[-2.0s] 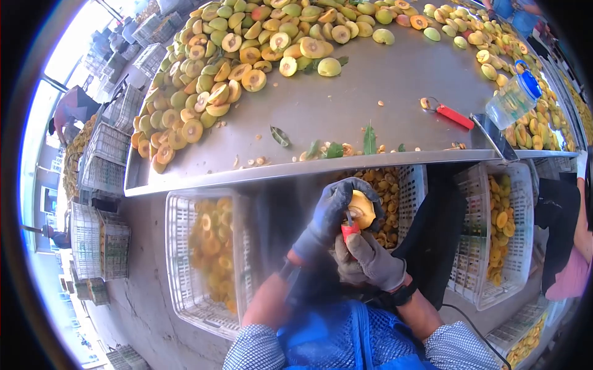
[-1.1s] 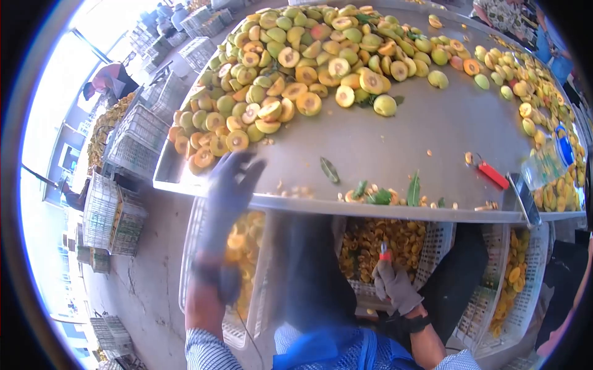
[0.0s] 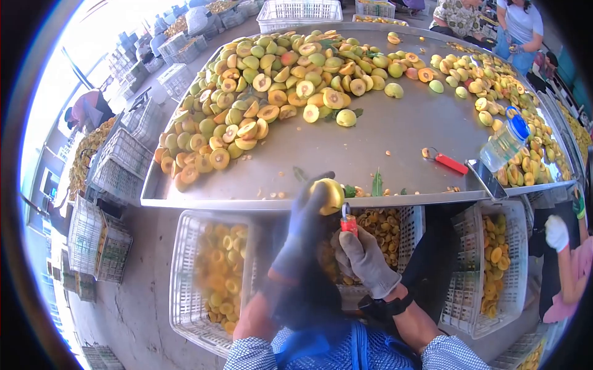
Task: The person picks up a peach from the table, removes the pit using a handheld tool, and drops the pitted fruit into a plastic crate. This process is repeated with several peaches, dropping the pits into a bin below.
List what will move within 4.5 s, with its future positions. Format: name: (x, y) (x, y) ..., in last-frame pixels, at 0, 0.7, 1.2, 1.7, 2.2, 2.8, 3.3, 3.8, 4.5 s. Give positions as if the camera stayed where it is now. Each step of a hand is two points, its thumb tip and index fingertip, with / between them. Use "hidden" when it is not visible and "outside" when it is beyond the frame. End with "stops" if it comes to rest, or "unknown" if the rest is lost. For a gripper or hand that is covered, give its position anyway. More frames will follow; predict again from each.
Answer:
red-handled pitting tool: (348, 223) (349, 232) (353, 233) (353, 234) (352, 229) (355, 236) (352, 240) stops
yellow-green peach half: (327, 196) (339, 207) (347, 214) (351, 216) (342, 216) (346, 221) (350, 222) (351, 221) (345, 224)
left hand: (320, 183)/(329, 175) (321, 199)/(340, 185) (335, 202)/(348, 195) (344, 204)/(352, 203) (343, 212)/(336, 196) (347, 214)/(341, 199) (349, 217)/(349, 209) (350, 217)/(351, 209) (344, 221)/(339, 210)
right hand: (344, 231)/(340, 242) (342, 239)/(345, 237) (350, 242)/(355, 235) (347, 242)/(354, 235) (345, 236)/(348, 233) (347, 243)/(351, 238) (341, 245)/(344, 241) (343, 245)/(341, 240) (343, 246)/(342, 244)

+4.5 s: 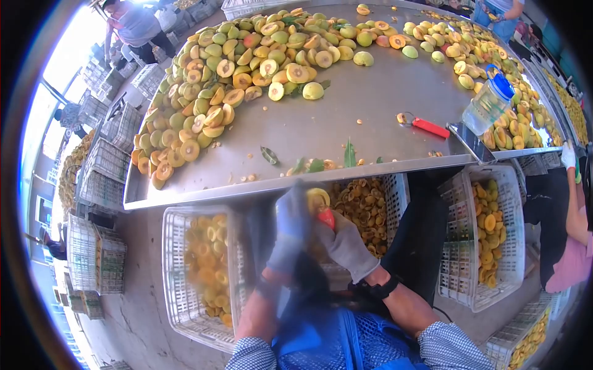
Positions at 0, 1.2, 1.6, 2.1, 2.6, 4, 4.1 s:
red-handled pitting tool: (325, 217) (320, 232) (319, 237) (317, 236) (320, 233) (323, 239) (322, 238)
yellow-green peach half: (317, 201) (309, 215) (309, 217) (311, 216) (317, 216) (329, 222) (331, 222)
left hand: (316, 197)/(309, 186) (320, 209)/(322, 205) (328, 215)/(326, 210) (329, 214)/(330, 212) (327, 210)/(328, 206) (329, 207)/(340, 213) (329, 206)/(341, 213)
right hand: (311, 224)/(315, 222) (311, 242)/(315, 253) (317, 243)/(320, 263) (312, 243)/(318, 264) (314, 244)/(318, 262) (325, 252)/(322, 267) (328, 244)/(325, 262)

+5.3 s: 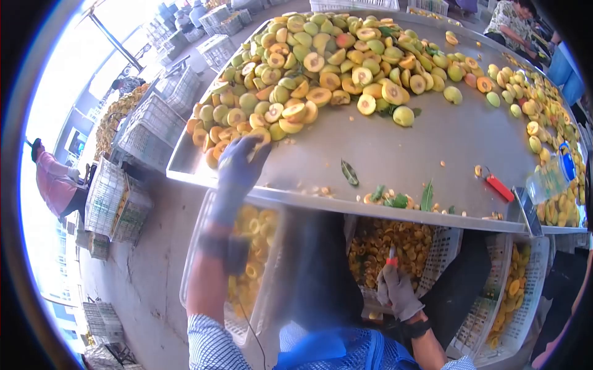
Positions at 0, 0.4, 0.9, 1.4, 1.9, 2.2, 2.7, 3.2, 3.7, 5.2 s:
red-handled pitting tool: (392, 260) (390, 261) (388, 257) (388, 258) (385, 259) (381, 260) (384, 260) (382, 263) (383, 269) (387, 271)
orange-yellow peach half: hidden hidden (349, 197) (381, 240) (382, 241) (383, 242) (383, 243) (382, 248) (380, 250) (386, 252)
peach half with pit: hidden (326, 123) (358, 155) stops
orange-skinned peach half: hidden (308, 113) (324, 120) stops
left hand: (267, 148)/(258, 140) (320, 137)/(316, 116) (356, 190)/(353, 174) (364, 222)/(380, 219) (372, 226)/(384, 225) (377, 230)/(386, 230) (385, 241)/(384, 230) (389, 238)/(387, 235) (397, 244)/(393, 246) (404, 250)/(401, 253)
right hand: (378, 279)/(387, 279) (382, 269)/(382, 277) (383, 263)/(378, 266) (381, 267)/(384, 263) (377, 268)/(376, 265) (373, 265)/(371, 262) (375, 266)/(371, 263) (374, 271)/(366, 285) (372, 282)/(368, 286) (375, 285)/(370, 297)

